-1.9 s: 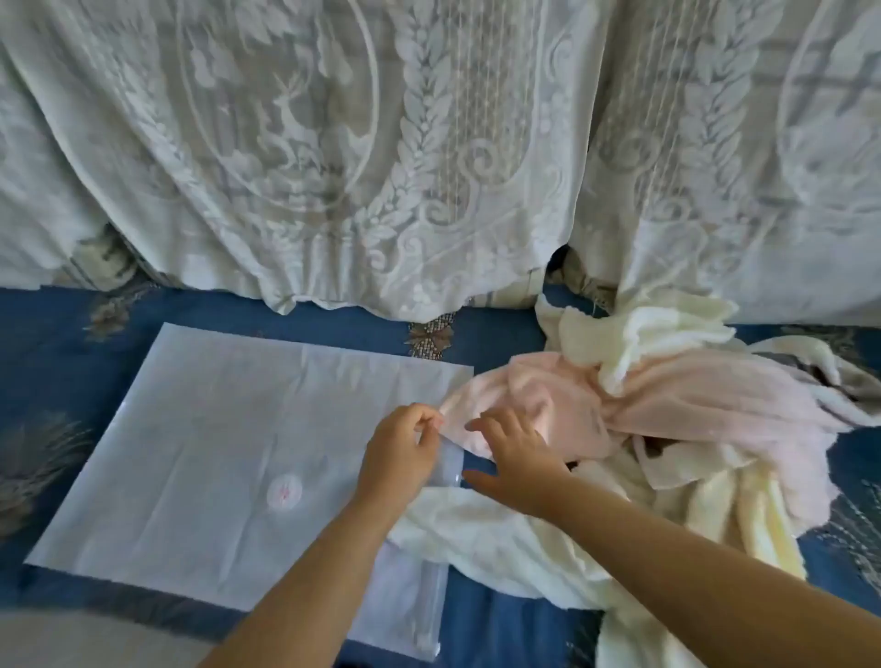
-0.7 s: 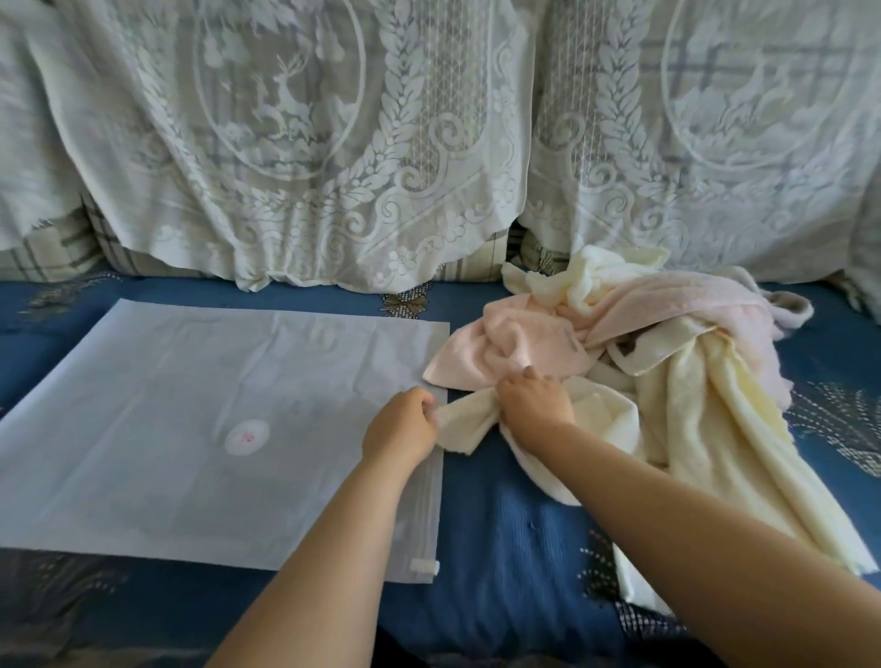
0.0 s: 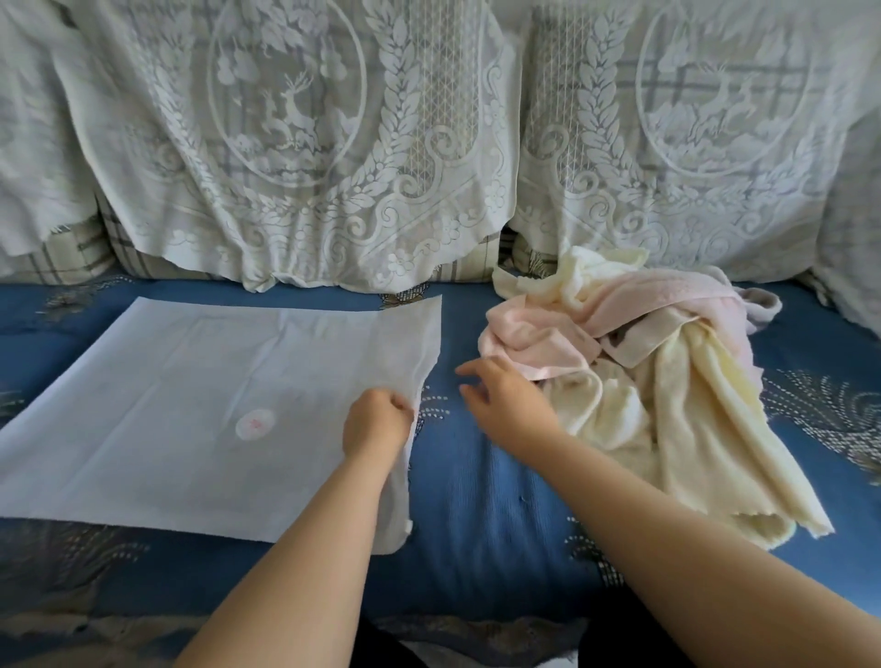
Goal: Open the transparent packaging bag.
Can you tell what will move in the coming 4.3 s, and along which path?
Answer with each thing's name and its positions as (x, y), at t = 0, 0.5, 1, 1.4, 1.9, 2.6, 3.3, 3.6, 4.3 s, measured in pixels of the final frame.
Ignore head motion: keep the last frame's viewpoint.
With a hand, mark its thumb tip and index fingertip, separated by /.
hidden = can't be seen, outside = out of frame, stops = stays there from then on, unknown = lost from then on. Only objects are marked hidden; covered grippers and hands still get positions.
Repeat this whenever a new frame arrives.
transparent packaging bag: (241, 420) (244, 420) (250, 410) (212, 398) (198, 433) (207, 474) (199, 435) (251, 439) (300, 472)
left hand: (399, 412)/(408, 417) (344, 392)/(356, 379) (323, 360)/(333, 333) (345, 338)/(310, 304) (305, 345)/(289, 314) (399, 399)/(391, 382) (368, 421)/(368, 413) (382, 392)/(380, 389) (398, 420)/(386, 355)
right hand: (466, 386)/(460, 368) (418, 421)/(423, 434) (418, 446)/(410, 429) (438, 417)/(417, 396) (453, 428)/(434, 416) (582, 423)/(563, 407) (459, 431)/(429, 411) (407, 383)/(425, 332) (435, 422)/(420, 415)

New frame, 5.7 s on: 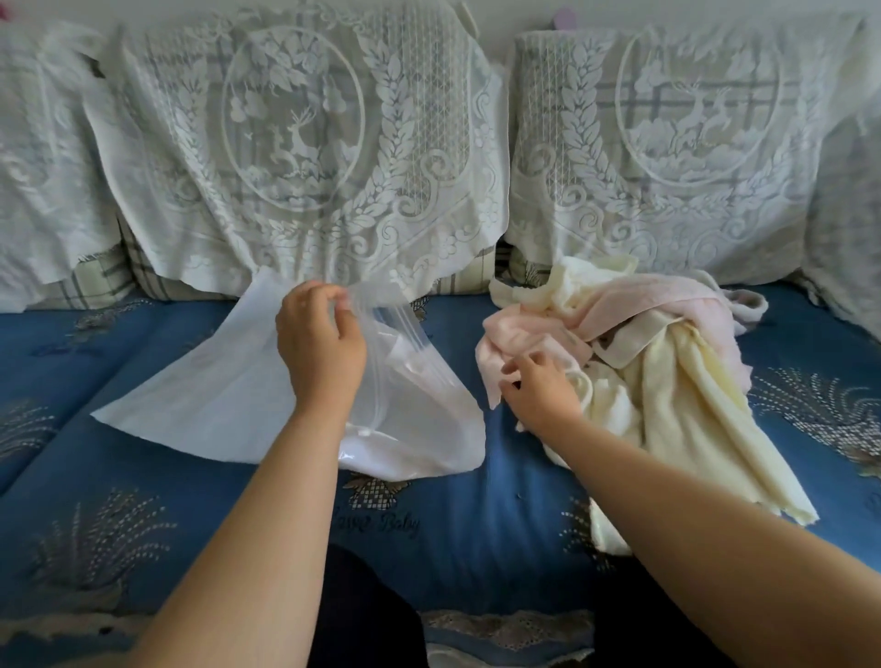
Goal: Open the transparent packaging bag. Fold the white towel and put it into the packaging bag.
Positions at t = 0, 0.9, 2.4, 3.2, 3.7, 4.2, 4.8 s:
white towel: (581, 281) (626, 309) (584, 480) (614, 461) (595, 447) (566, 482) (565, 468)
pink towel: (619, 310) (630, 419) (761, 365) stops
left hand: (335, 306)/(341, 296) (529, 345)/(540, 367) (508, 470)/(544, 419) (542, 473)/(520, 466) (460, 391)/(451, 396) (595, 421)/(613, 400) (545, 392)/(543, 395)
right hand: (501, 381)/(506, 372) (606, 382)/(597, 408) (689, 338)/(667, 369) (799, 320)/(741, 305) (840, 348)/(795, 349) (598, 416)/(598, 422) (621, 380)/(619, 387)

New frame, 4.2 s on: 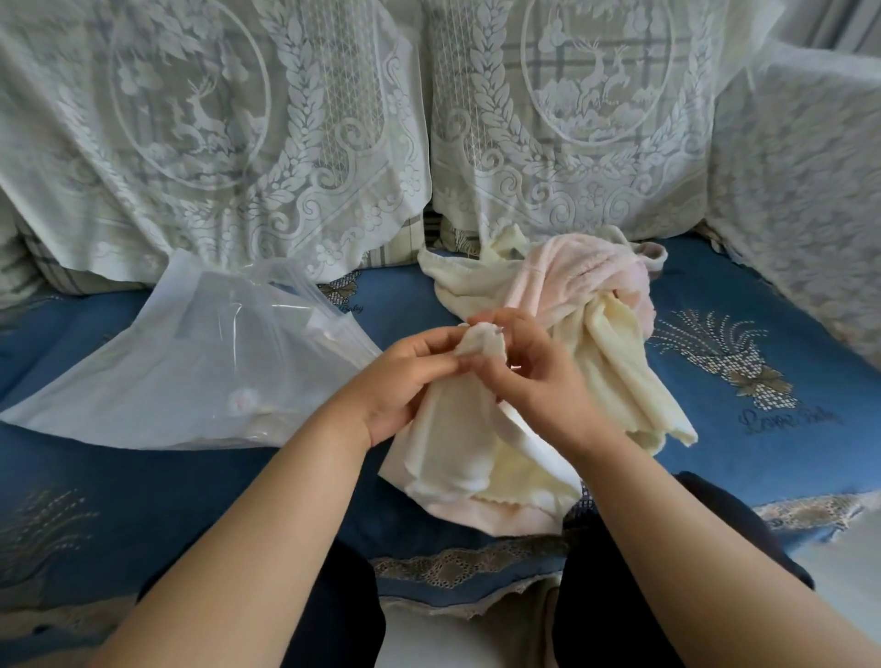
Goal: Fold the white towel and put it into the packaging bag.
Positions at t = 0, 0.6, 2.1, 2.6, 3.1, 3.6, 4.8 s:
white towel: (475, 427) (472, 415) (484, 439) (459, 438) (531, 433) (526, 457) (507, 288)
left hand: (476, 362)/(494, 342) (429, 339)/(432, 344) (483, 338)/(505, 349) (397, 213)/(416, 233) (363, 195)/(368, 221) (384, 201)/(392, 223) (344, 208)/(362, 227)
right hand: (473, 355)/(479, 362) (500, 323)/(498, 328) (483, 342)/(495, 347) (481, 399)/(506, 406) (623, 363)/(629, 362) (678, 325)/(693, 300) (664, 178)/(657, 192)

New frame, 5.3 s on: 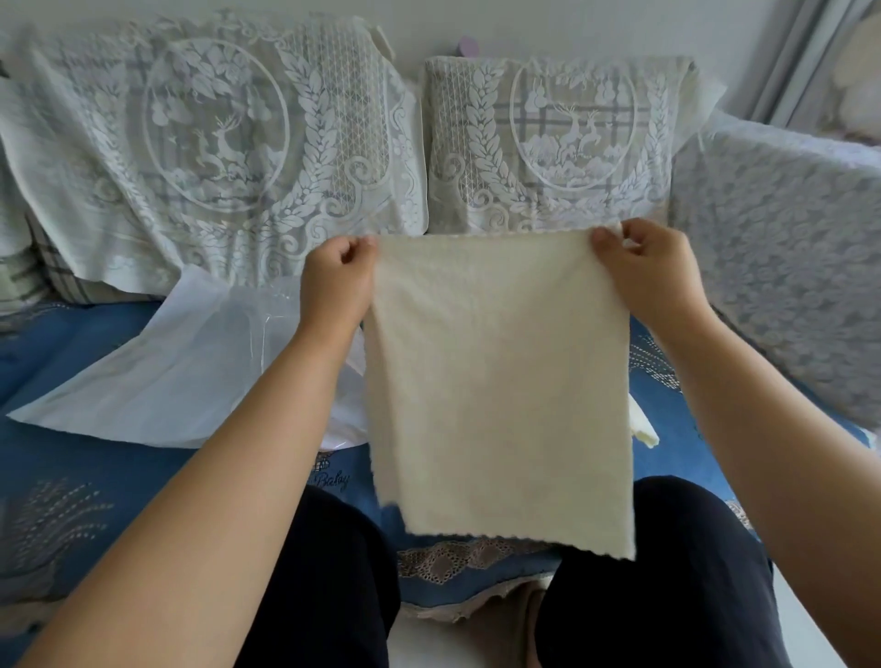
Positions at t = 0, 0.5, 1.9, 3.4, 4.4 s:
white towel: (502, 386) (487, 427) (485, 431) (497, 401) (488, 377)
left hand: (368, 238)/(368, 274) (431, 378)/(413, 377) (419, 463)/(409, 467) (423, 390)/(417, 379) (496, 376)/(498, 369)
right hand: (595, 232)/(615, 266) (522, 354)/(553, 314) (532, 459)/(550, 457) (557, 372)/(543, 376) (491, 345)/(489, 328)

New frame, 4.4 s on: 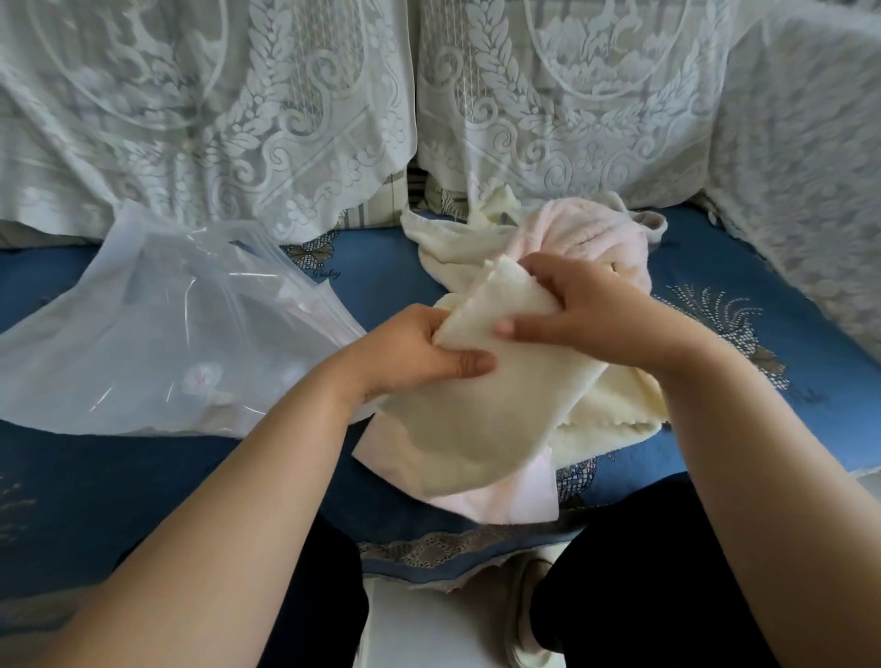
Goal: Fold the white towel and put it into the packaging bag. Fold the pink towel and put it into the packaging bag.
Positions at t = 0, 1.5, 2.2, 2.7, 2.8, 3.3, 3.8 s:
transparent packaging bag: (172, 337) (172, 337) (172, 337) (143, 337) (140, 339) (145, 338) (163, 347)
white towel: (489, 379) (452, 336) (382, 333) (320, 386) (320, 389) (162, 394) (221, 387)
pink towel: (571, 241) (571, 241) (571, 241) (571, 241) (571, 241) (571, 241) (492, 352)
left hand: (499, 360)/(502, 348) (415, 312)/(392, 264) (350, 360)/(355, 344) (241, 320)/(194, 281) (245, 322)/(192, 282) (244, 326)/(233, 332) (402, 326)/(408, 329)
right hand: (494, 319)/(491, 290) (492, 331)/(477, 314) (400, 303)/(374, 324) (298, 389)/(329, 354) (301, 392)/(332, 344) (279, 408)/(250, 397) (490, 322)/(523, 316)

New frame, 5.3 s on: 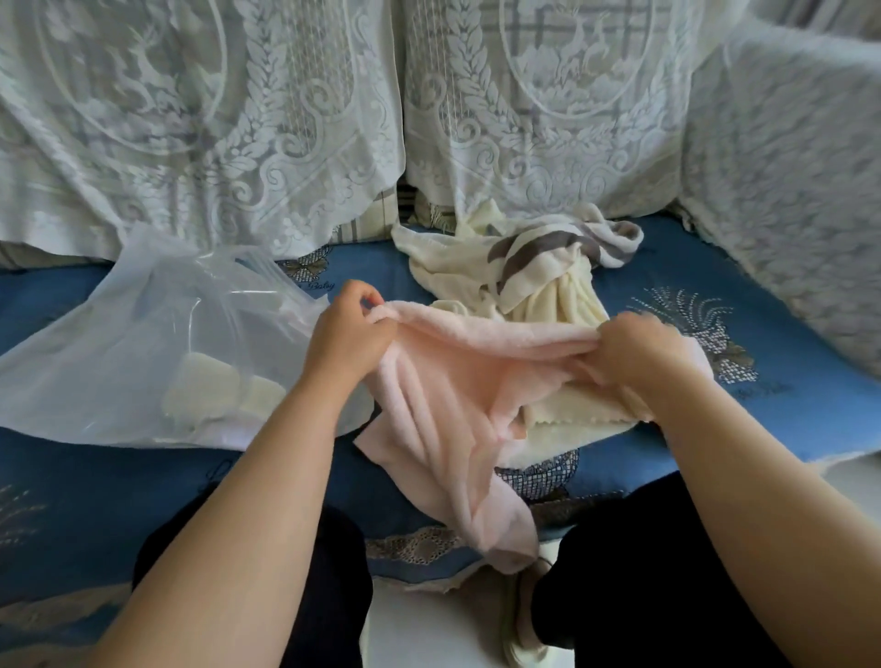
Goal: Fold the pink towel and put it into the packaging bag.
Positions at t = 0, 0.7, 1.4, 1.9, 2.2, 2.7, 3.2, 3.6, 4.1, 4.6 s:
pink towel: (475, 386) (518, 413) (506, 423) (478, 444) (467, 452) (421, 494) (427, 496) (416, 481) (439, 486) (487, 398)
left hand: (382, 325)/(382, 311) (439, 364)/(428, 369) (437, 444)/(423, 440) (436, 384)/(437, 403) (417, 451)/(430, 399) (381, 448)/(388, 404) (389, 453)/(414, 406) (385, 364)/(412, 349) (218, 151)/(248, 165) (129, 97)/(198, 138)
right hand: (570, 351)/(603, 352) (470, 438)/(497, 449) (497, 432)/(524, 424) (482, 418)/(482, 374) (469, 454)/(426, 414) (389, 462)/(410, 471) (402, 435)/(431, 463) (377, 521)/(478, 513) (660, 444)/(828, 463) (740, 344)/(781, 343)

